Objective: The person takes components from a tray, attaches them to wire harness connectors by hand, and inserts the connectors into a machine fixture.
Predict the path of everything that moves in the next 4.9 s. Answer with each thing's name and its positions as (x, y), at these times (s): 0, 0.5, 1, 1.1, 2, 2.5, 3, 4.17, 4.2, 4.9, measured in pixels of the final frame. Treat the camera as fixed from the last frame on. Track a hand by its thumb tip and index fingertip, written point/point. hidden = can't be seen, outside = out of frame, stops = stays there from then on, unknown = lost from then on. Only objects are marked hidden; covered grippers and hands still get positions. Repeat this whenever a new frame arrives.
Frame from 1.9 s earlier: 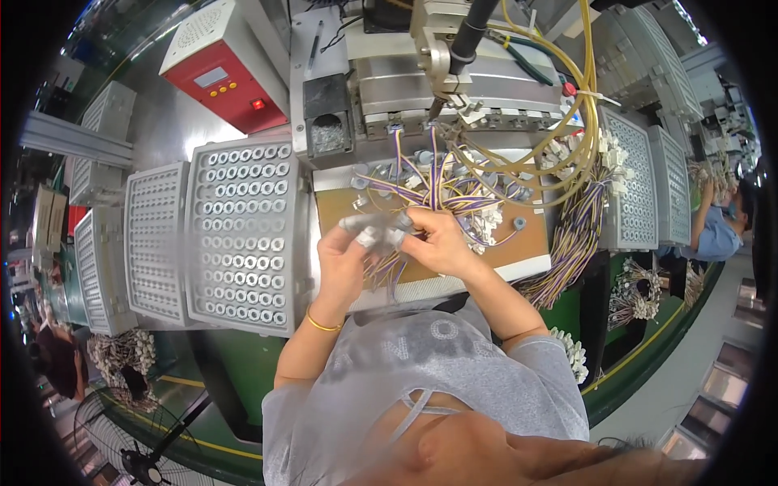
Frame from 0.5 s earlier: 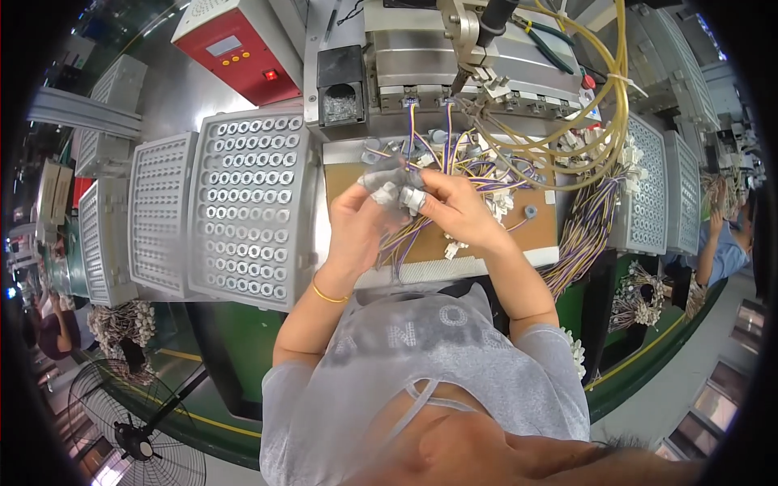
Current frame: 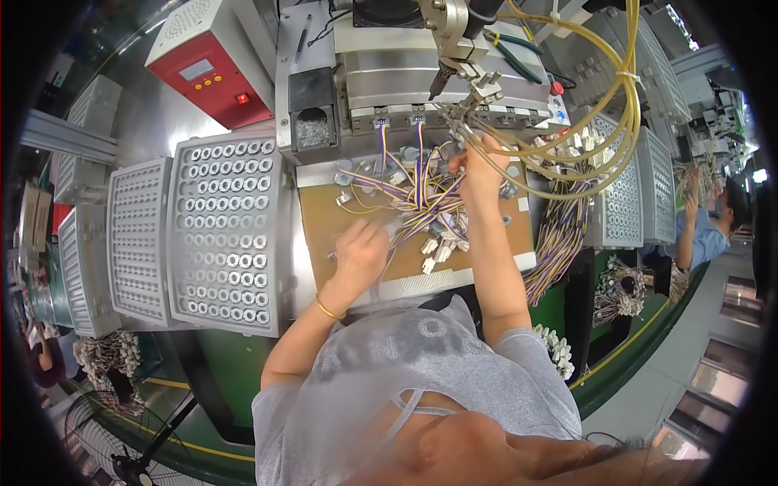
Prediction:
purple and yellow wire harness with gray cap: (455, 186) (447, 170) (447, 170) (447, 170) (447, 170) (447, 170) hidden hidden hidden hidden
purple and yellow wire harness with gray cap: hidden hidden (413, 225) (413, 222) (402, 228) (403, 230) (471, 194) hidden hidden hidden
round silver component: hidden hidden (191, 193) (194, 190) (373, 231) (389, 218) hidden hidden hidden hidden
round silver component: hidden hidden hidden hidden (214, 185) (214, 185) (214, 185) (214, 185) (214, 185) (345, 219)
left hand: (382, 239)/(384, 236) (331, 241)/(338, 223) (205, 187)/(192, 188) (202, 188)/(189, 186) (373, 242)/(371, 212) (391, 224)/(397, 202) (392, 246)/(396, 236) (301, 212)/(297, 204) (277, 197)/(272, 192) (341, 229)/(337, 201)
right hand: (468, 136)/(465, 138) (465, 147)/(466, 148) (399, 231)/(396, 223) (398, 229)/(396, 221) (394, 229)/(400, 229) (410, 227)/(404, 217) (496, 136)/(501, 144) (387, 233)/(380, 226) (388, 234)/(381, 226) (380, 222)/(378, 219)

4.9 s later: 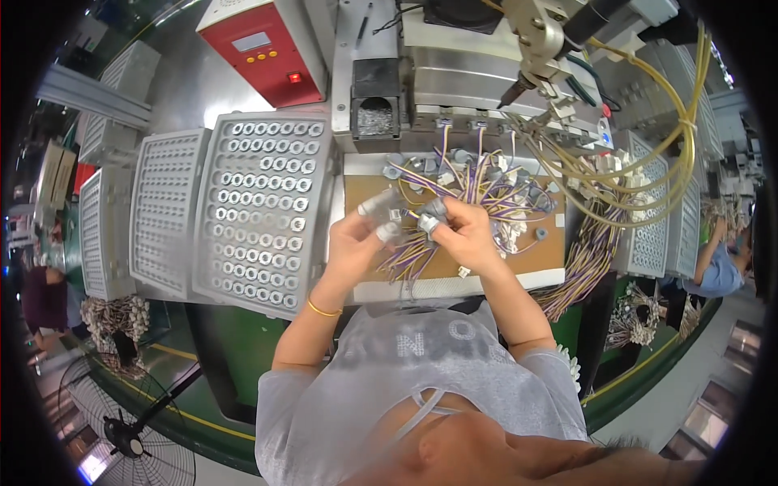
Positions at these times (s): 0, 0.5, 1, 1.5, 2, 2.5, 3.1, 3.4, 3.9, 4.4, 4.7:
purple and yellow wire harness with gray cap: (438, 220) (445, 229) (450, 232) (525, 202) hidden hidden hidden hidden hidden hidden hidden
purple and yellow wire harness with gray cap: hidden hidden hidden hidden hidden (465, 231) (454, 221) (453, 228) (438, 234) (409, 251) (492, 212)
round silver component: (395, 215) (419, 231) (440, 222) hidden hidden hidden hidden hidden hidden hidden hidden
round silver component: (266, 163) (266, 163) (266, 163) (266, 163) (266, 163) (254, 171) (414, 219) (428, 230) (423, 220) hidden hidden
left hand: (390, 224)/(388, 195) (417, 238)/(418, 209) (446, 241)/(439, 200) (433, 243)/(446, 235) (384, 232)/(396, 216) (270, 170)/(256, 160) (411, 230)/(408, 201) (421, 241)/(421, 208) (415, 225)/(421, 211) (435, 248)/(439, 241) (438, 242)/(442, 231)
right hand: (429, 222)/(428, 219) (438, 228)/(443, 228) (458, 223)/(452, 213) (569, 162)/(565, 170) (562, 168)/(561, 175) (451, 236)/(448, 232) (438, 226)/(439, 221) (441, 229)/(444, 229) (438, 233)/(437, 227) (398, 260)/(401, 241) (524, 204)/(527, 193)

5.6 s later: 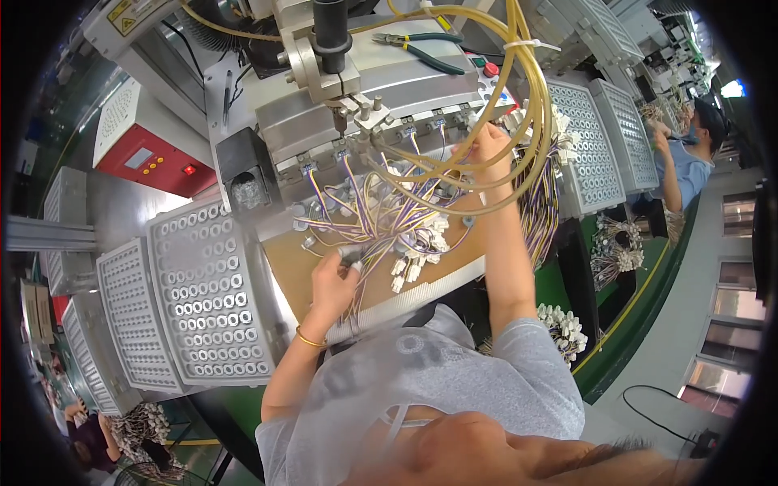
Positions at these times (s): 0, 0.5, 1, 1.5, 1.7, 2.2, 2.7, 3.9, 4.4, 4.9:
purple and yellow wire harness with gray cap: hidden hidden hidden (319, 247) (321, 244) (327, 247) (325, 265) (338, 236) (355, 216) (347, 211)
round silver component: (207, 269) (207, 269) (207, 269) (203, 255) (201, 254) (283, 269) (290, 272) hidden hidden hidden
left hand: (354, 265)/(354, 248) (346, 260)/(345, 244) (294, 277)/(294, 263) (220, 251)/(207, 249) (211, 252)/(195, 249) (303, 270)/(294, 245) (310, 273)/(302, 251) (299, 267)/(298, 252) (299, 270)/(295, 257) (302, 278)/(297, 263)
right hand: (481, 119)/(474, 129) (501, 103)/(506, 93) (468, 183)/(470, 170) (319, 253)/(315, 249) (320, 251)/(321, 248) (327, 254)/(325, 252) (327, 268)/(326, 262) (333, 237)/(328, 226) (345, 183)/(351, 190) (341, 182)/(348, 188)

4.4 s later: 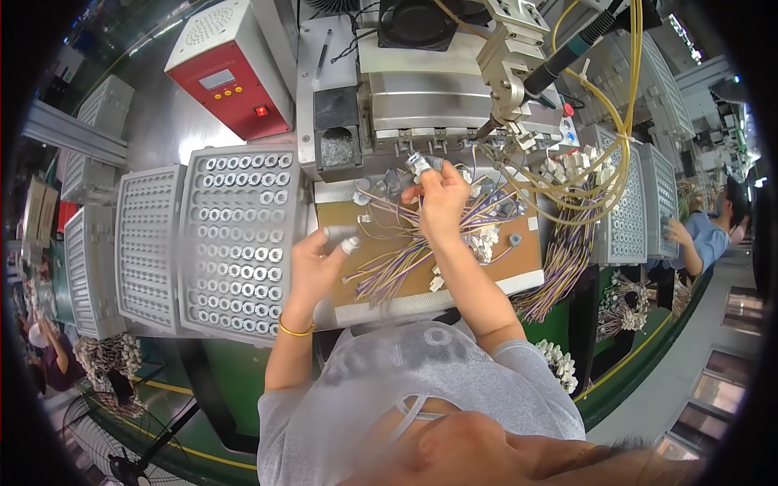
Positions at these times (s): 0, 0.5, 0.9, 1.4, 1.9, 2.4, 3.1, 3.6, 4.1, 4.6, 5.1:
purple and yellow wire harness with gray cap: (428, 204) (421, 197) (419, 189) stops
purple and yellow wire harness with gray cap: hidden hidden hidden (395, 233) (419, 223) (411, 228) (409, 244) (444, 219) (440, 191) stops
round silver component: (266, 197) (266, 197) (266, 197) (266, 197) (256, 202) (374, 230) (386, 236) hidden hidden hidden hidden
left hand: (351, 242)/(350, 228) (354, 250)/(353, 234) (354, 253)/(355, 239) (353, 244)/(358, 231) (261, 203)/(248, 195) (374, 243)/(368, 216) (381, 243)/(383, 224) (396, 246)/(397, 233) (383, 263)/(391, 254) (357, 249)/(357, 231) (338, 237)/(333, 219)
right hand: (422, 171)/(426, 179) (417, 170)/(422, 177) (416, 161)/(415, 168) (400, 235)/(397, 225) (403, 228)/(412, 223) (395, 232)/(401, 231) (402, 248)/(410, 242) (455, 183)/(451, 180) (448, 152)/(441, 156) (388, 234)/(376, 221) (379, 239)/(376, 231)

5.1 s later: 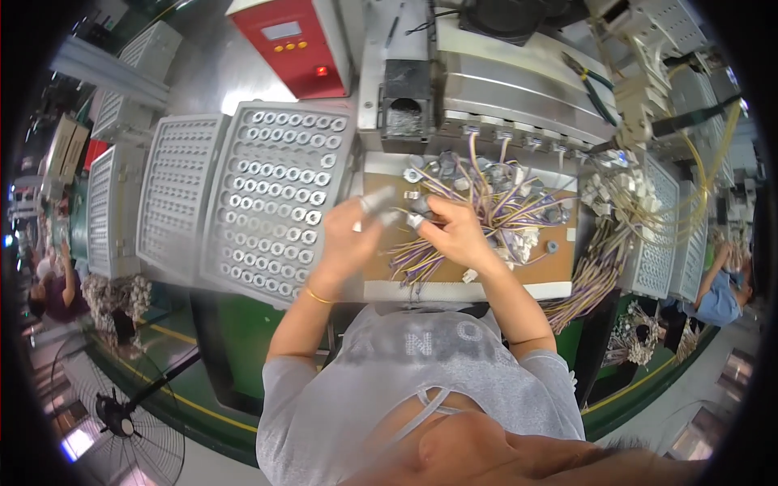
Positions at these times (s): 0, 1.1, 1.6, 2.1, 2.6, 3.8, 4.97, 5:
purple and yellow wire harness with gray cap: (428, 214) (448, 213) (438, 224) (513, 202) (514, 187) (519, 180) stops
purple and yellow wire harness with gray cap: hidden hidden hidden hidden hidden (454, 216) (499, 220) (516, 219)
round silver component: (328, 160) (414, 213) (420, 208) hidden hidden hidden hidden hidden
left hand: (381, 212)/(379, 192) (407, 222)/(408, 194) (410, 207)/(415, 194) (426, 232)/(436, 216) (386, 239)/(396, 227) (403, 219)/(404, 193) (446, 234)/(454, 216) (442, 237)/(452, 223)
right hand: (423, 221)/(421, 211) (434, 215)/(436, 214) (437, 223)/(436, 218) (536, 165)/(531, 165) (540, 156)/(538, 173) (438, 219)/(438, 215) (513, 209)/(511, 191) (539, 203)/(536, 184)

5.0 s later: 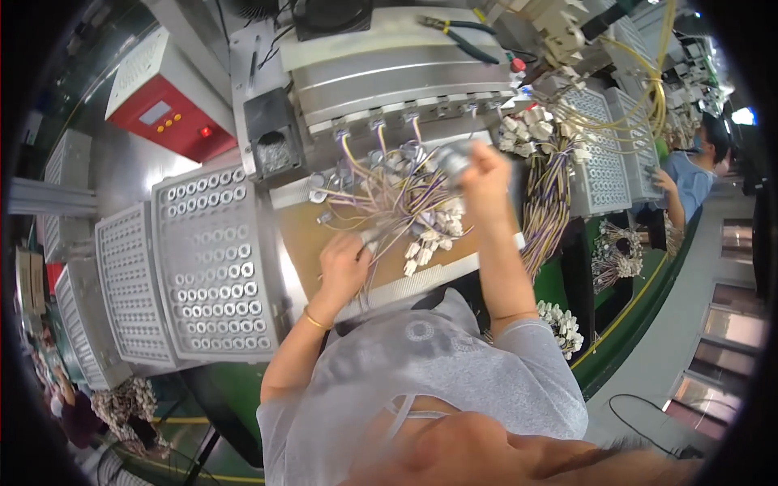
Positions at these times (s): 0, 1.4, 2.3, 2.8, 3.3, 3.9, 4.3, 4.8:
purple and yellow wire harness with gray cap: (427, 198) (446, 152) stops
purple and yellow wire harness with gray cap: hidden (384, 210) (373, 222) (382, 225) (375, 236) (363, 260) (468, 186) (465, 172)
round silver component: hidden hidden (310, 238) (349, 235) (354, 237) hidden hidden hidden
left hand: (369, 242)/(372, 224) (331, 251)/(330, 234) (307, 243)/(300, 219) (349, 250)/(340, 217) (353, 246)/(350, 222) (381, 250)/(381, 233) (370, 244)/(373, 227) (329, 237)/(330, 224)
right hand: (444, 173)/(434, 157) (389, 216)/(386, 211) (364, 231)/(359, 223) (364, 229)/(371, 229) (367, 237)/(374, 237) (354, 263)/(354, 246) (496, 131)/(493, 135) (477, 112)/(471, 118)

